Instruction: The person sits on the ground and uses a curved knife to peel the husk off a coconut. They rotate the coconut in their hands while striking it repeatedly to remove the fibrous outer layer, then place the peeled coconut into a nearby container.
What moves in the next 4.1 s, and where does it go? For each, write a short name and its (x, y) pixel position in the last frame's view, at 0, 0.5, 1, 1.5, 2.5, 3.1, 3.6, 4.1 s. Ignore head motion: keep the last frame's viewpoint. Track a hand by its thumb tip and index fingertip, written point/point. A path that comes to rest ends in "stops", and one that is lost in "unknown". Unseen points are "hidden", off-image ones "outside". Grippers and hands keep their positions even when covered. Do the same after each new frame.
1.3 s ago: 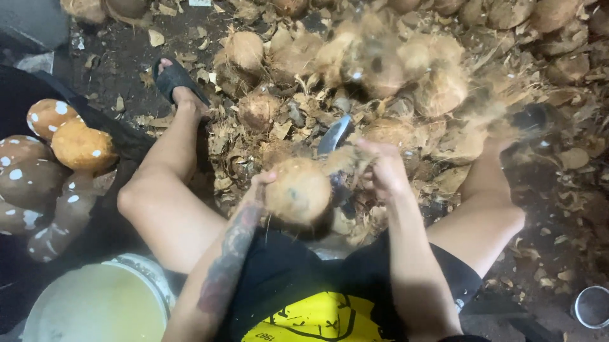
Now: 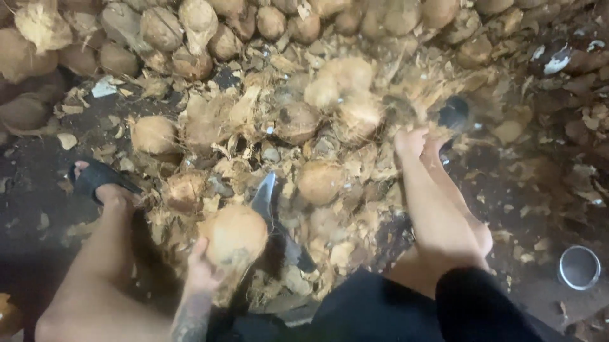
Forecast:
round husked coconut: (234, 237) (228, 218) (227, 256) (218, 243) (213, 252) (210, 269) (180, 253) (194, 252)
curved knife: (267, 215) (267, 215) (267, 215) (267, 215) (267, 215) (267, 215) (267, 215) (254, 238)
left hand: (204, 237)/(223, 223) (213, 222)/(211, 210) (208, 259)/(211, 217) (191, 238)/(202, 220) (185, 242)/(196, 224) (184, 258)/(205, 228) (138, 257)/(184, 222) (155, 247)/(187, 228)
right hand: (405, 128)/(429, 128) (228, 226)/(243, 211) (240, 208)/(240, 211) (400, 118)/(408, 122) (235, 240)/(237, 225) (344, 150)/(349, 158) (307, 245)/(307, 234) (270, 260)/(274, 249)

